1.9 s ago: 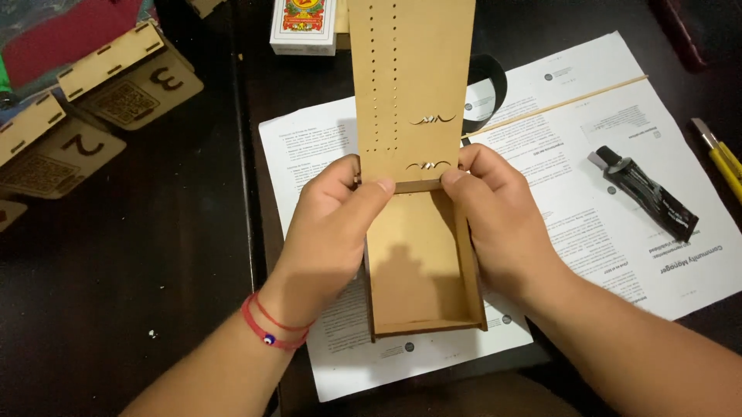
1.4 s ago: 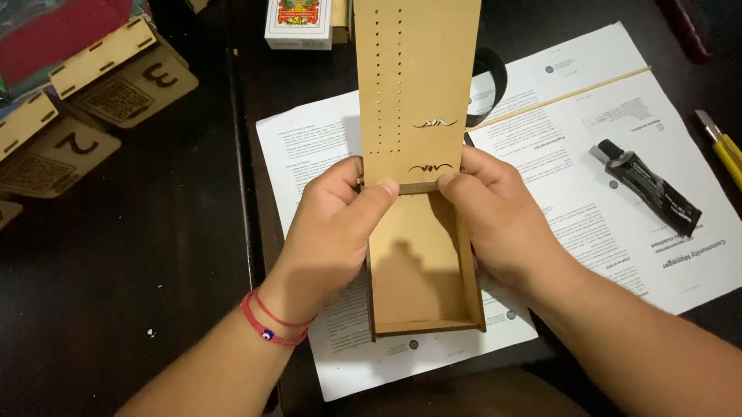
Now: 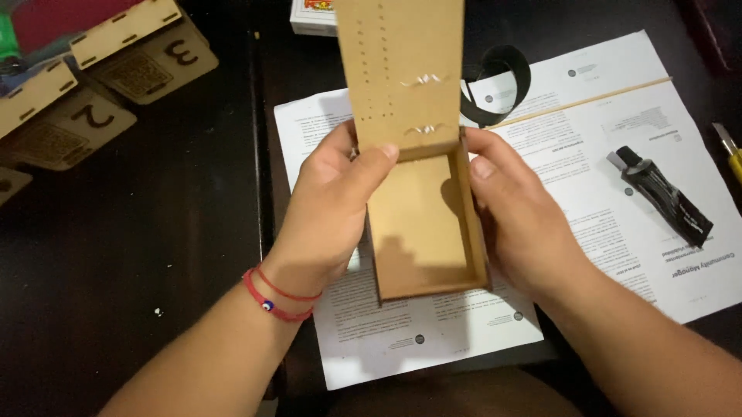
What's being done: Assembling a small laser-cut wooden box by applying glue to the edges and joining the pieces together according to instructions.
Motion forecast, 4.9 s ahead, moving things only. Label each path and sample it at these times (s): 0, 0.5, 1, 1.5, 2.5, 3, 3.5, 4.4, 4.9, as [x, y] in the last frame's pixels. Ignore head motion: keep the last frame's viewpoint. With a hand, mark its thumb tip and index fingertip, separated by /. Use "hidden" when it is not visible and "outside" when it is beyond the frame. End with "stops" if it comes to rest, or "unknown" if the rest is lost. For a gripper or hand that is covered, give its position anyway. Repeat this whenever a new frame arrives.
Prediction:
wooden box with engraved hinged lid: [422, 191] [437, 176] [466, 151] [448, 146] [432, 170] [462, 166] [427, 124] [373, 179] [370, 185]
left hand: [390, 145]/[401, 121] [385, 160]/[374, 100] [466, 251]/[454, 142] [417, 183]/[372, 112] [384, 154]/[377, 191] [435, 233]/[443, 146] [405, 193]/[399, 101] [266, 114]/[241, 41] [312, 131]/[315, 144]
right hand: [474, 162]/[439, 143] [489, 163]/[476, 108] [525, 140]/[516, 89] [494, 147]/[476, 83] [477, 165]/[466, 134] [506, 128]/[464, 138] [465, 177]/[438, 114] [429, 228]/[396, 155] [424, 249]/[385, 164]

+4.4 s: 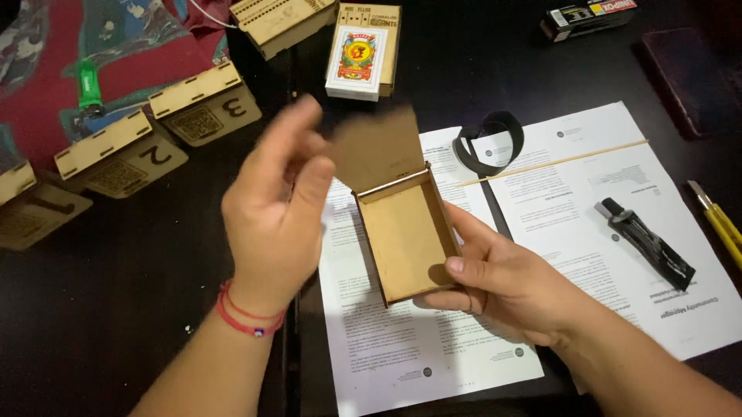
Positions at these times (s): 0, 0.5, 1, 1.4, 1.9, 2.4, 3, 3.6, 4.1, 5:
wooden box with engraved hinged lid: [400, 220] [399, 225] [372, 203] [270, 144] [294, 147] [301, 149] [302, 152] [335, 179] [360, 199] [415, 165]
deck of playing cards in white pack: [356, 60] [356, 60] [356, 60] [347, 57] [344, 49] [314, 175] [307, 189] [343, 217] [370, 232] hidden
left hand: [326, 167]/[309, 112] [353, 179]/[353, 189] [319, 141]/[360, 144] [157, 101]/[232, 87] [218, 117]/[270, 131] [257, 118]/[305, 141] [260, 119]/[300, 161] [274, 127]/[322, 137] [311, 168]/[344, 178] [399, 243]/[408, 182]
right hand: [449, 263]/[418, 200] [446, 279]/[410, 208] [445, 254]/[402, 195] [328, 58]/[370, 16] [326, 62]/outside [338, 213]/[320, 131] [326, 221]/[309, 187] [414, 142]/[366, 161] [391, 214]/[353, 171] [480, 137]/[397, 148]

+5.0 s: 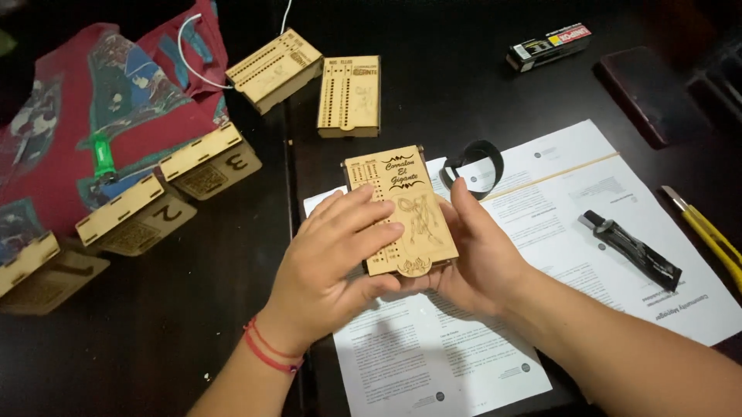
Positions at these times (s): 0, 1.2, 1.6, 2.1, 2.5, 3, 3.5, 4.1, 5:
wooden box with engraved hinged lid: [402, 212] [415, 210] [472, 222] [494, 210] [447, 212] [434, 205] [389, 118] [361, 69] [375, 81]
left hand: [393, 289]/[397, 230] [476, 269]/[388, 179] [478, 275]/[417, 170] [525, 267]/[441, 159] [465, 249]/[437, 163] [470, 250]/[431, 162] [422, 134]/[352, 62] [390, 74]/[339, 37] [391, 112]/[357, 24]
right hand: [459, 181]/[385, 193] [418, 278]/[386, 246] [562, 240]/[478, 141] [574, 185]/[489, 127] [480, 178]/[435, 158] [464, 174]/[422, 165] [485, 168]/[484, 129] [405, 311]/[384, 314] [399, 323]/[368, 317]

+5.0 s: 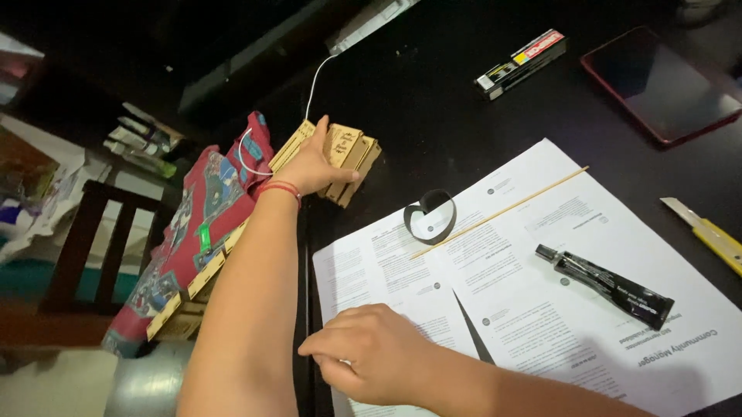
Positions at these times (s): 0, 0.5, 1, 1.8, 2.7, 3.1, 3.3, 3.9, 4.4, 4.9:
left hand: [357, 176]/[326, 116] [348, 182]/[329, 114] [348, 182]/[330, 113] [358, 169]/[325, 117] [358, 183]/[325, 121] [344, 206]/[318, 131] [343, 205]/[319, 131] [343, 206]/[319, 132] [345, 189]/[318, 127] [345, 188]/[318, 127]

